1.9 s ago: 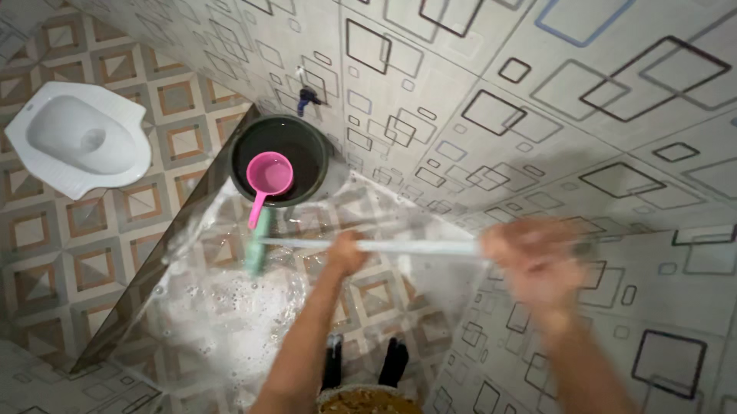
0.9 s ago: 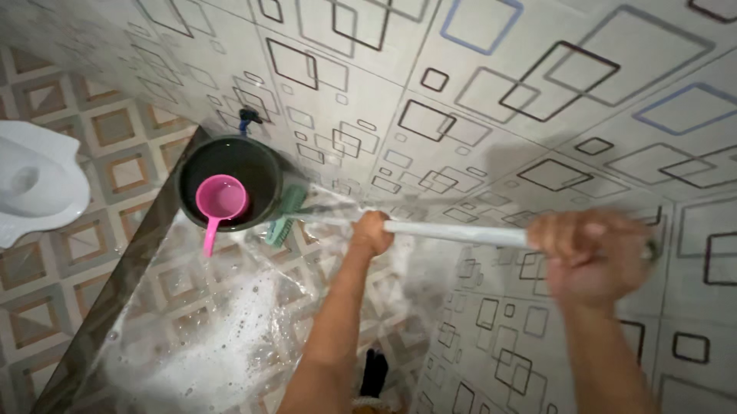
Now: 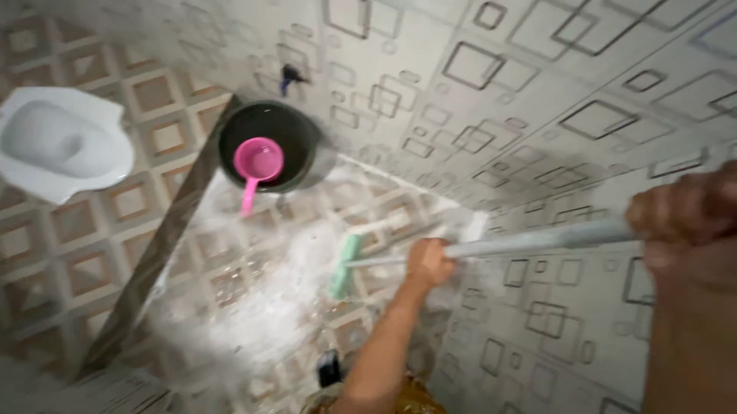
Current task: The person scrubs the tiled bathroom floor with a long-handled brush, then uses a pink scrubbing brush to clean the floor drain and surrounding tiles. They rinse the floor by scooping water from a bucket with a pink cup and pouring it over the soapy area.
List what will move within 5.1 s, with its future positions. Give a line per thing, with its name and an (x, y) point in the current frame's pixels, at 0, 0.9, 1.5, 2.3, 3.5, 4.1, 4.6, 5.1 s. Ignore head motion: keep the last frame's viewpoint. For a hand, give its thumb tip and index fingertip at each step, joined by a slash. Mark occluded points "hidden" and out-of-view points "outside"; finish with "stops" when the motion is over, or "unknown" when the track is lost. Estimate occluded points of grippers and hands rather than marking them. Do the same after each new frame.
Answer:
long-handled green floor brush: (346, 266) (402, 298) (288, 316) (142, 302) (192, 368) (111, 341) (393, 347) (220, 341)
left hand: (451, 258)/(450, 248) (488, 294)/(488, 282) (410, 309)/(398, 304) (272, 317)/(268, 309) (325, 352)/(327, 339) (274, 338)/(275, 334) (462, 356)/(460, 337) (342, 346)/(345, 343)
right hand: (724, 184)/(721, 225) (682, 280)/(712, 307) (607, 307)/(648, 318) (339, 402)/outside outside outside outside outside

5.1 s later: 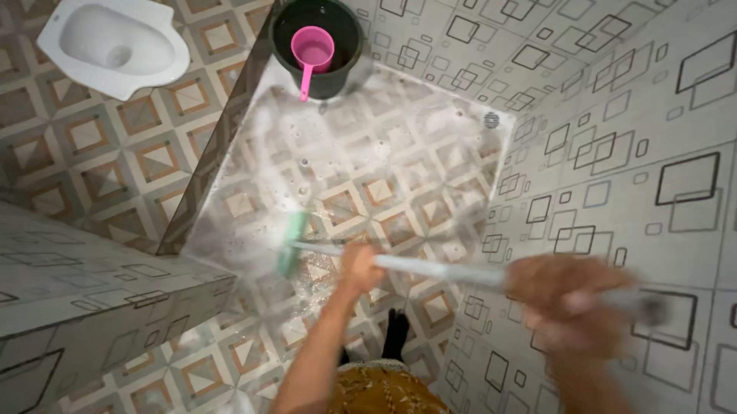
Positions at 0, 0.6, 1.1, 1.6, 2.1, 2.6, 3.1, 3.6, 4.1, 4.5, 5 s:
long-handled green floor brush: (293, 244) (380, 239) (350, 230) (305, 239) (410, 165) (266, 199) (419, 145) (354, 155) (337, 168) (332, 173) (332, 173)
left hand: (386, 264)/(388, 262) (491, 256)/(493, 250) (479, 235)/(476, 224) (419, 221)/(416, 214) (478, 154)/(482, 140) (373, 170)/(370, 161) (516, 118)/(519, 116) (447, 44)/(437, 43) (426, 34)/(411, 16) (321, 55)/(307, 44) (35, 212)/(29, 202)
right hand: (559, 327)/(566, 312) outside outside (710, 110)/(672, 163) outside/(660, 61) (554, 42)/(539, 84) outside outside outside outside (72, 100)/(62, 91)

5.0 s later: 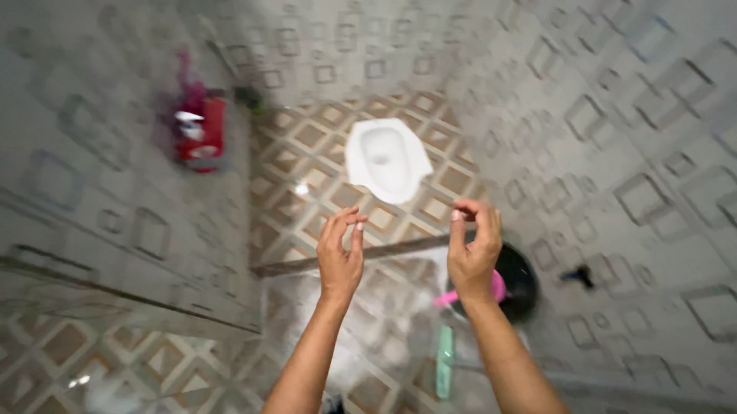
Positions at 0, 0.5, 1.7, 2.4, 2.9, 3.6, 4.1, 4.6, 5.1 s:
pinkish-red hand scrubbing brush: (214, 122) (214, 122) (272, 152) (306, 122) (412, 187) outside outside outside outside
left hand: (358, 224)/(362, 218) (228, 212)/(232, 203) (258, 185)/(254, 176) (287, 176)/(284, 166) (411, 204)/(393, 189) outside/(598, 398) outside outside outside
right hand: (457, 212)/(458, 205) (294, 185)/(294, 177) (276, 155)/(275, 139) (332, 130)/(332, 130) (432, 206)/(430, 198) outside outside outside outside

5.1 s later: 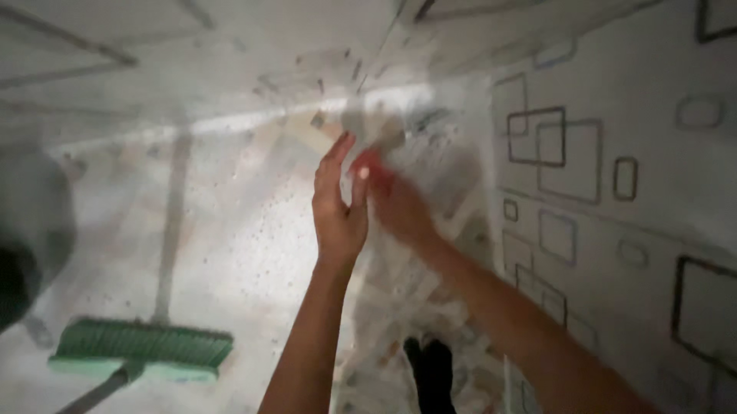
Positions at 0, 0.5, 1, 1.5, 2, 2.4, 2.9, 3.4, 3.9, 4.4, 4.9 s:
pinkish-red hand scrubbing brush: (373, 175) (395, 166) (470, 159) (440, 175) (376, 188) (395, 164) (362, 152) (391, 150) (394, 215) (396, 167) (462, 142)
left hand: (365, 169)/(351, 138) (365, 190)/(359, 159) (383, 191)/(384, 161) (360, 179)/(364, 152) (361, 173)/(367, 144) (363, 169)/(369, 146) (365, 170)/(371, 148) (362, 175)/(366, 149) (365, 172)/(371, 148) (363, 164)/(368, 142) (369, 170)/(377, 148)
right hand: (367, 186)/(370, 169) (404, 176)/(409, 160) (460, 169)/(468, 157) (433, 187)/(437, 156) (395, 176)/(393, 148) (377, 167)/(384, 140) (356, 166)/(366, 143) (358, 166)/(368, 142) (402, 195)/(416, 166) (396, 161)/(414, 126) (445, 160)/(458, 140)

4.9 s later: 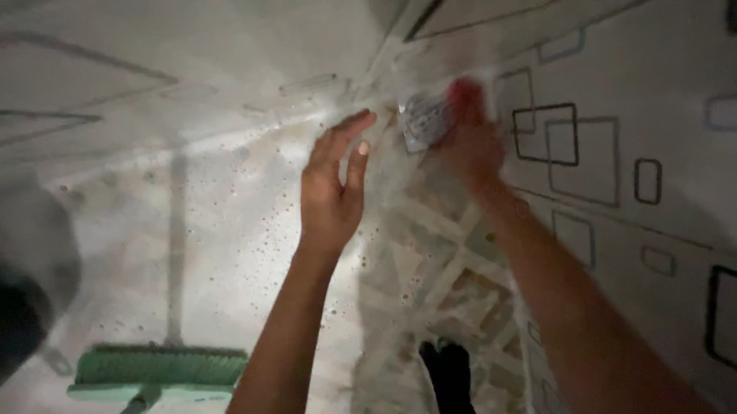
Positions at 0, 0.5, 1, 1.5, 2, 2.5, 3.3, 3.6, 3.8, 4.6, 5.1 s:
pinkish-red hand scrubbing brush: (465, 106) (455, 115) (470, 91) (480, 152) (410, 201) (385, 193) (460, 120) (350, 136) (443, 128) (466, 121) (420, 109)
left hand: (365, 143)/(371, 116) (366, 148)/(372, 117) (425, 150)/(435, 122) (423, 150)/(433, 122) (399, 151)/(411, 120) (374, 147)/(384, 117) (338, 156)/(344, 130) (364, 158)/(371, 133) (360, 161)/(365, 135) (367, 164)/(373, 138) (367, 164)/(371, 138)
right hand: (448, 129)/(461, 105) (447, 136)/(464, 105) (455, 128)/(486, 90) (459, 152)/(475, 118) (394, 226)/(385, 204) (387, 204)/(375, 179) (427, 133)/(476, 101) (342, 156)/(346, 141) (426, 128)/(435, 113) (443, 137)/(456, 117) (429, 109)/(445, 82)

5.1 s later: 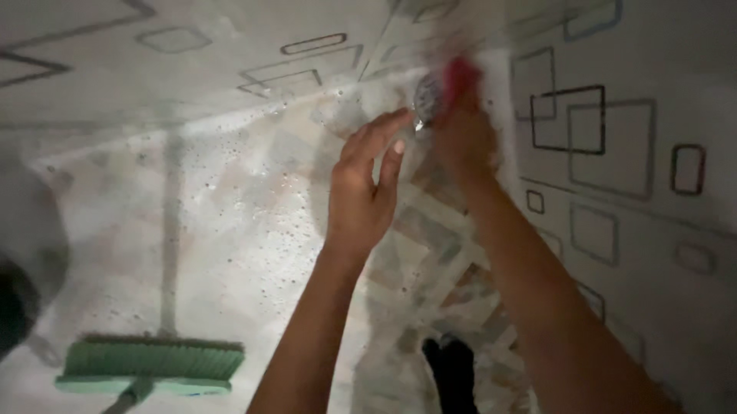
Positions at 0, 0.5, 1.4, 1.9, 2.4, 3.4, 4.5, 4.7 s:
pinkish-red hand scrubbing brush: (459, 85) (469, 89) (297, 230) (276, 286) (344, 270) (271, 208) (347, 180) (360, 175)
left hand: (402, 140)/(411, 110) (326, 160)/(332, 127) (147, 194)/(152, 168) (119, 208)/(123, 181) (206, 197)/(211, 171) (238, 189)/(242, 165) (257, 188)/(260, 163) (230, 193)/(234, 170)
right hand: (469, 85)/(492, 57) (432, 117)/(478, 88) (302, 233)/(279, 227) (280, 294)/(262, 262) (304, 272)/(298, 233) (272, 214)/(280, 201) (306, 246)/(317, 215) (359, 186)/(360, 157)

